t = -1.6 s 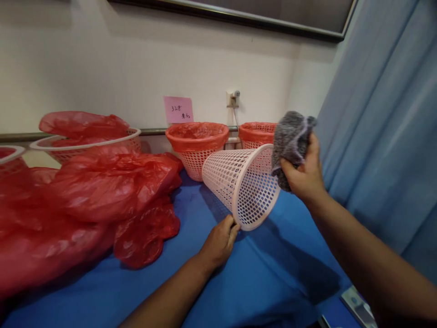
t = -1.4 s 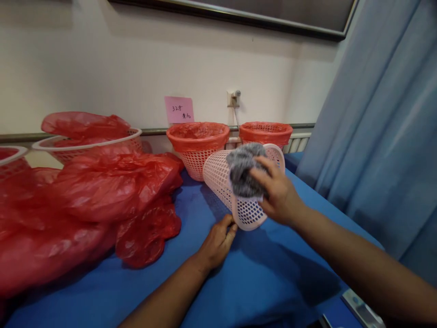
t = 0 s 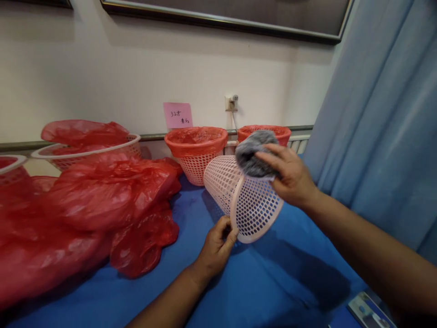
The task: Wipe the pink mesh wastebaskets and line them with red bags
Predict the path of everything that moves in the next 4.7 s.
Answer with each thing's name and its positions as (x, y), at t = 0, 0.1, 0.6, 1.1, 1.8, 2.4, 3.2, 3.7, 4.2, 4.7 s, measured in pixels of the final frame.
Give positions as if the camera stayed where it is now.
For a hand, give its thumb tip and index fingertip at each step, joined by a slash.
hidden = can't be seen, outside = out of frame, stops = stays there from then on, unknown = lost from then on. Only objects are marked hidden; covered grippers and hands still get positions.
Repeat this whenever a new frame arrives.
pink mesh wastebasket: (244, 193) (244, 204) (246, 193) (245, 186) (241, 186) (250, 186) (251, 185) (251, 191) (250, 191) hidden
grey cleaning cloth: (255, 154) (235, 172) (280, 152) (285, 221) (287, 218) (232, 249) (250, 239) (283, 197) (301, 158) (233, 247)
left hand: (238, 231)/(241, 231) (236, 232)/(238, 230) (236, 229)/(237, 231) (236, 226)/(236, 228) (239, 230)/(241, 232) (228, 229)/(231, 228) (240, 232)/(239, 231) stops
right hand: (270, 175)/(254, 158) (256, 194)/(236, 186) (286, 165)/(280, 150) (280, 217)/(277, 214) (295, 209)/(281, 187) (257, 254)/(236, 248) (247, 239)/(237, 222) (293, 206)/(285, 194) (298, 162)/(301, 152) (257, 252)/(235, 248)

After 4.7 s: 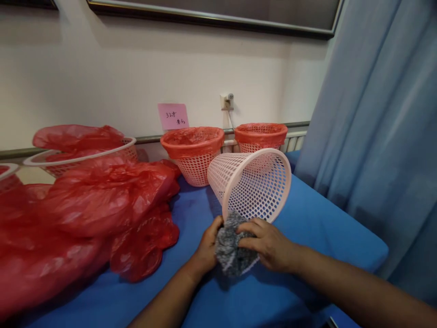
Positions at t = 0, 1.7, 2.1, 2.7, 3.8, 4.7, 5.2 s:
pink mesh wastebasket: hidden (245, 190) (234, 173) (231, 177) (239, 191) stops
grey cleaning cloth: (234, 246) (306, 206) (293, 213) (275, 226) (267, 225) (281, 246) (281, 246)
red plastic bag: (143, 245) (143, 245) (143, 245) (143, 245) (153, 244) (181, 262) (188, 257)
right hand: (258, 249)/(235, 246) (300, 209)/(308, 203) (291, 210)/(293, 206) (275, 218)/(279, 211) (272, 243)/(266, 230) (212, 257)/(201, 256) (216, 241)/(216, 247)

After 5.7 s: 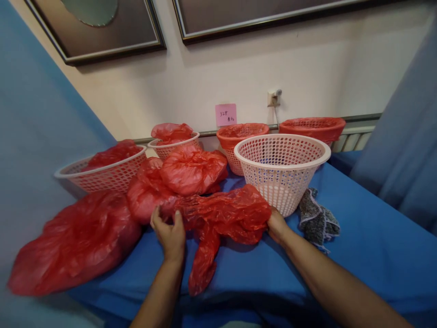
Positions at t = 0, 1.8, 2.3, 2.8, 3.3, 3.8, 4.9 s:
red plastic bag: (222, 219) (184, 187) (265, 131) (276, 136) (281, 133) (284, 133) (296, 137)
right hand: (253, 207)/(251, 209) (330, 206)/(323, 204) (322, 141)/(318, 127) (305, 134)/(294, 132) (326, 130)/(315, 122) (299, 143)/(292, 134) (331, 138)/(325, 140)

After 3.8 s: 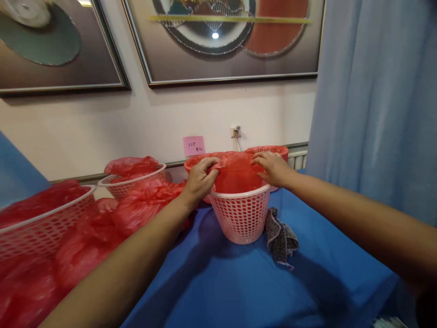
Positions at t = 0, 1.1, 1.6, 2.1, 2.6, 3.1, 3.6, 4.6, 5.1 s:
red plastic bag: (237, 173) (246, 176) (242, 176) (240, 172) (241, 178) (240, 183) (238, 179) (247, 179) (243, 183)
left hand: (217, 169)/(222, 169) (213, 184)/(219, 185) (212, 174)/(215, 174) (213, 183)/(223, 182) (211, 201)/(219, 197) (207, 203)/(208, 204) (208, 193)/(201, 188) (217, 176)/(222, 177) (202, 197)/(206, 198)
right hand: (257, 174)/(251, 167) (277, 170)/(274, 171) (277, 179)/(273, 179) (275, 177)/(272, 178) (283, 189)/(276, 189) (279, 197)/(277, 196) (248, 197)/(232, 191) (266, 200)/(260, 195) (263, 204)/(264, 192)

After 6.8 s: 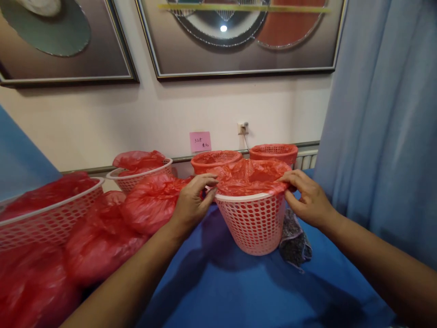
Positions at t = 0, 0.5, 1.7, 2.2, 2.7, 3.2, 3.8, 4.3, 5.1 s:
pink mesh wastebasket: (253, 213) (255, 212) (254, 211) (254, 212) (254, 213) (257, 212) (257, 214) (259, 216) (263, 214)
red plastic bag: (251, 178) (259, 179) (253, 183) (254, 186) (254, 184) (258, 182) (258, 189) (260, 193) (265, 188)
left hand: (215, 188)/(219, 185) (235, 182)/(241, 183) (226, 210)/(227, 201) (228, 203)/(230, 197) (213, 202)/(216, 194) (225, 197)/(228, 197) (214, 205)/(220, 205) (233, 186)/(227, 197) (240, 184)/(240, 186)
right hand: (284, 191)/(275, 184) (288, 198)/(280, 187) (285, 200)/(281, 197) (284, 218)/(277, 209) (297, 193)/(281, 185) (278, 207)/(273, 200) (285, 217)/(283, 196) (301, 199)/(295, 202) (306, 191)/(302, 195)

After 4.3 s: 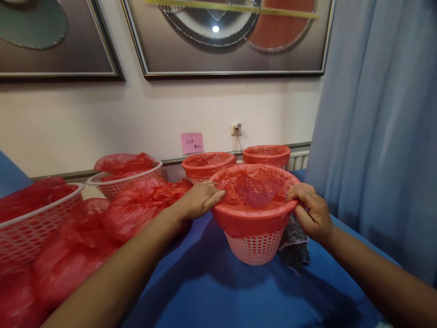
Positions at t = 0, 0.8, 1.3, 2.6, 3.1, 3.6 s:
pink mesh wastebasket: (254, 223) (258, 221) (261, 222) (244, 227) (244, 226) (240, 226)
red plastic bag: (254, 198) (259, 193) (257, 201) (246, 203) (244, 204) (239, 202)
left hand: (227, 192)/(220, 203) (234, 189)/(234, 191) (236, 224)/(240, 224) (220, 201)/(210, 197) (209, 159)/(208, 164) (197, 211)/(198, 207)
right hand: (296, 203)/(290, 207) (301, 194)/(297, 199) (295, 218)/(282, 200) (263, 227)/(260, 217) (264, 227)/(262, 218) (291, 202)/(281, 189)

